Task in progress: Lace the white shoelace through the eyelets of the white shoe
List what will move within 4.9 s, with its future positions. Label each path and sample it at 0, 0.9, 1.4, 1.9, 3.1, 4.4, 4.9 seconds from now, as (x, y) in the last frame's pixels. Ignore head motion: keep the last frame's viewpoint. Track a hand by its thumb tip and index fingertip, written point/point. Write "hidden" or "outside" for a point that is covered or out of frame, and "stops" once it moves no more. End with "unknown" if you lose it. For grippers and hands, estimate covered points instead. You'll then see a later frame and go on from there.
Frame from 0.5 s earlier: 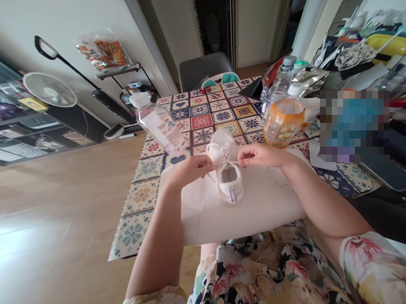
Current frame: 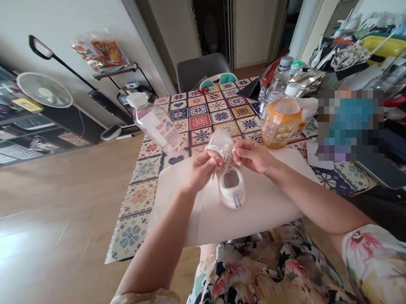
white shoelace: (226, 159) (228, 160) (227, 159) (226, 161) (233, 170) (225, 162) (231, 164)
left hand: (218, 159)/(218, 164) (232, 165)/(225, 164) (230, 164)/(224, 162) (228, 164)/(225, 162) (232, 175)/(228, 169) (195, 160)/(197, 168) (224, 171)/(231, 181)
right hand: (237, 152)/(235, 155) (228, 156)/(231, 156) (228, 164)/(227, 162) (225, 163)/(229, 165) (277, 174)/(273, 178) (236, 158)/(238, 164) (270, 134)/(264, 147)

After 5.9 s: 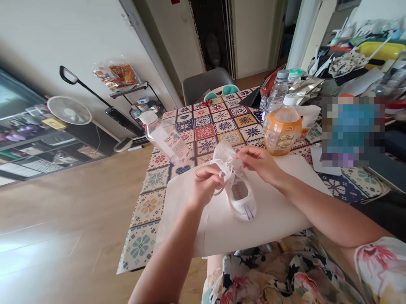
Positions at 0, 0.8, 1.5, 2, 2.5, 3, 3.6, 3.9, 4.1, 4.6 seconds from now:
left hand: (222, 181)/(221, 181) (234, 172)/(229, 163) (231, 172)/(232, 168) (233, 171)/(231, 172) (194, 155)/(191, 164) (222, 176)/(222, 176) (222, 183)/(222, 187) (227, 170)/(227, 176) (231, 172)/(229, 174) (236, 175)/(227, 173)
right hand: (238, 154)/(238, 160) (233, 171)/(234, 175) (234, 171)/(234, 174) (234, 170)/(232, 172) (257, 135)/(262, 141) (248, 179)/(248, 175) (257, 178)/(258, 177) (239, 164)/(238, 167) (233, 169)/(231, 168) (232, 169)/(235, 171)

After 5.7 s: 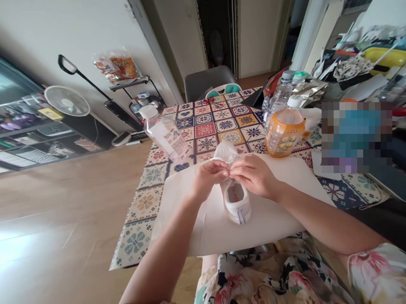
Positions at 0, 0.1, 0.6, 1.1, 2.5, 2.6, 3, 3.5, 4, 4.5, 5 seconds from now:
white shoelace: (229, 170) (229, 173) (228, 176) (233, 183) (228, 175) (228, 171) (232, 178) (235, 171) (232, 171) (228, 167) (230, 175)
left hand: (231, 173)/(226, 169) (229, 172)/(224, 168) (224, 166)/(216, 161) (234, 187)/(230, 184) (185, 167)/(192, 170) (220, 175)/(219, 169) (238, 182)/(234, 177) (239, 182)/(234, 181) (232, 174)/(228, 175) (220, 165)/(217, 170) (218, 174)/(215, 175)
right hand: (231, 175)/(231, 179) (232, 178)/(234, 181) (235, 194)/(240, 193) (271, 214)/(269, 211) (276, 130)/(272, 140) (252, 149)/(254, 155) (232, 177)/(241, 183) (239, 166)/(244, 170) (235, 177)/(235, 175) (254, 157)/(255, 159) (255, 170)/(262, 175)

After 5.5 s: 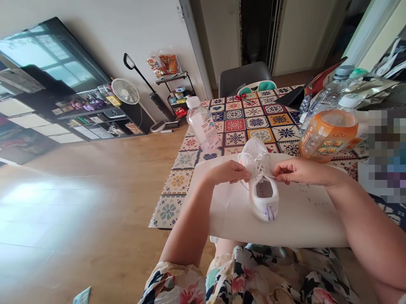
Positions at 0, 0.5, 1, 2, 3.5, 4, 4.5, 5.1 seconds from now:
left hand: (252, 178)/(247, 184) (253, 173)/(252, 174) (263, 174)/(260, 162) (265, 169)/(259, 167) (253, 164)/(253, 165) (249, 159)/(248, 159) (256, 172)/(256, 172) (255, 165)/(254, 162)
right hand: (273, 180)/(278, 182) (277, 166)/(272, 167) (264, 167)/(267, 166) (262, 169)/(261, 170) (266, 190)/(273, 193) (261, 184)/(264, 188) (256, 175)/(257, 168) (255, 176)/(258, 165)

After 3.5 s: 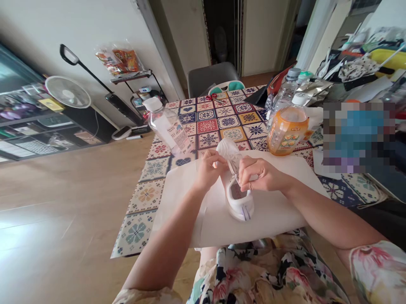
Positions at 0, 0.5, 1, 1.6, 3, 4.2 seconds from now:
left hand: (227, 165)/(227, 166) (223, 161)/(221, 161) (229, 173)/(230, 174) (227, 167)/(226, 164) (230, 178)/(229, 175) (224, 165)/(217, 176)
right hand: (239, 191)/(246, 192) (233, 186)/(238, 189) (230, 177)/(230, 170) (228, 178)/(231, 166) (239, 177)/(241, 176) (243, 161)/(250, 168)

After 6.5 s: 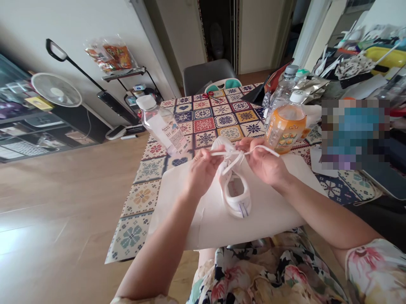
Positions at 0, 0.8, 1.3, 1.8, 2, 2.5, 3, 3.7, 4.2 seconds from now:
white shoelace: (233, 157) (231, 169) (230, 170) (232, 164) (229, 164) (227, 160) (230, 162) stops
left hand: (211, 150)/(209, 159) (221, 166)/(216, 176) (219, 186)/(215, 189) (225, 172)/(225, 173) (232, 172)/(229, 169) (235, 170)/(227, 163) (233, 173)/(228, 161) (231, 167)/(231, 164) (234, 167)/(231, 167)
right hand: (253, 152)/(253, 154) (238, 166)/(252, 175) (248, 179)/(251, 180) (243, 163)/(239, 166) (234, 165)/(232, 165) (232, 169)/(233, 168) stops

